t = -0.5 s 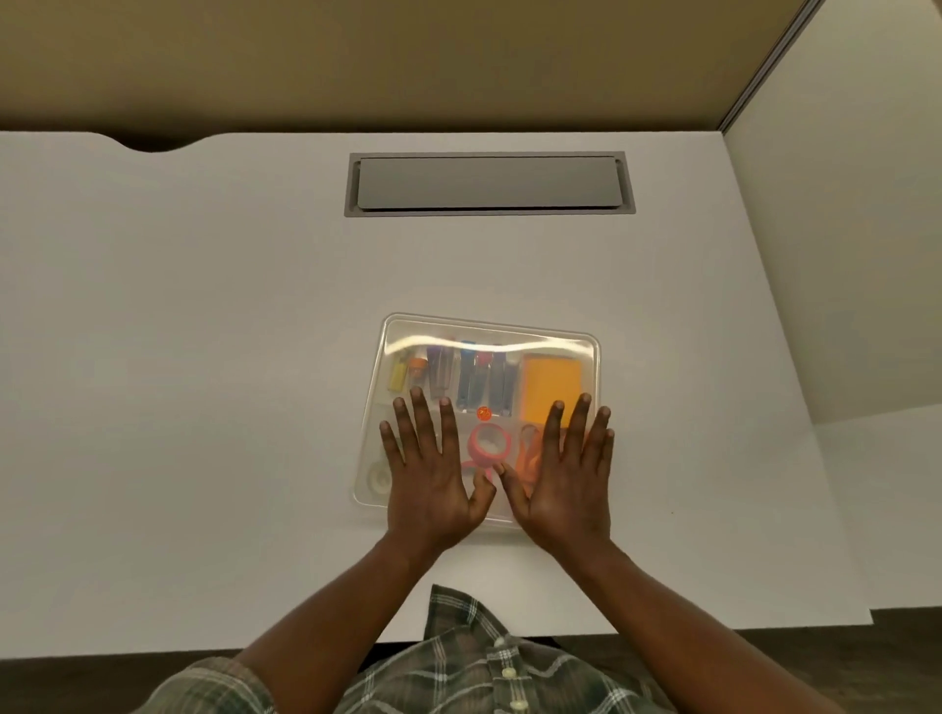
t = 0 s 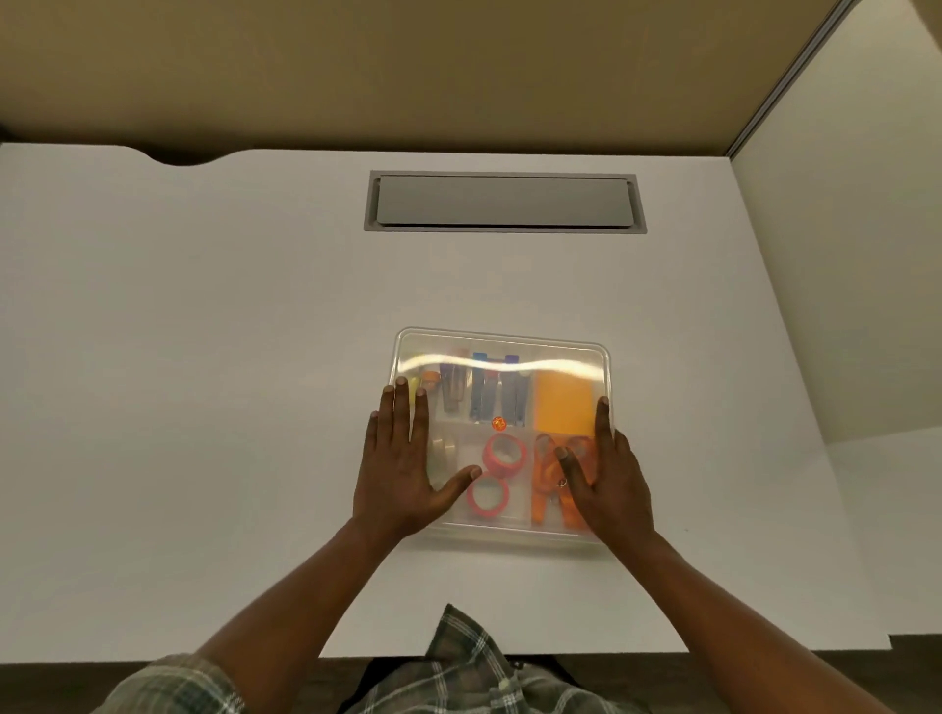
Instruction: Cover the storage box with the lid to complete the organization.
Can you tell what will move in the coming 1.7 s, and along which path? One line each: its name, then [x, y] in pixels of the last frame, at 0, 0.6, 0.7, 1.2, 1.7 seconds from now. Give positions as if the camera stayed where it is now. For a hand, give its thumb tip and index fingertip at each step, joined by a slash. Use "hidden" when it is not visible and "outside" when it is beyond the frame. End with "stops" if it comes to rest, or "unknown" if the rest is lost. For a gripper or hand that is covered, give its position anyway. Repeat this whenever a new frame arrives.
clear plastic storage box with lid: [496, 431] [334, 414] [273, 409] [101, 386] [72, 380]
left hand: [472, 468]/[419, 394] [341, 461]/[270, 415] [291, 458]/[217, 422] [130, 431]/[53, 402] [100, 424]/[45, 398]
right hand: [561, 452]/[606, 400] [395, 442]/[441, 380] [324, 434]/[370, 370] [162, 404]/[210, 340] [178, 401]/[217, 340]

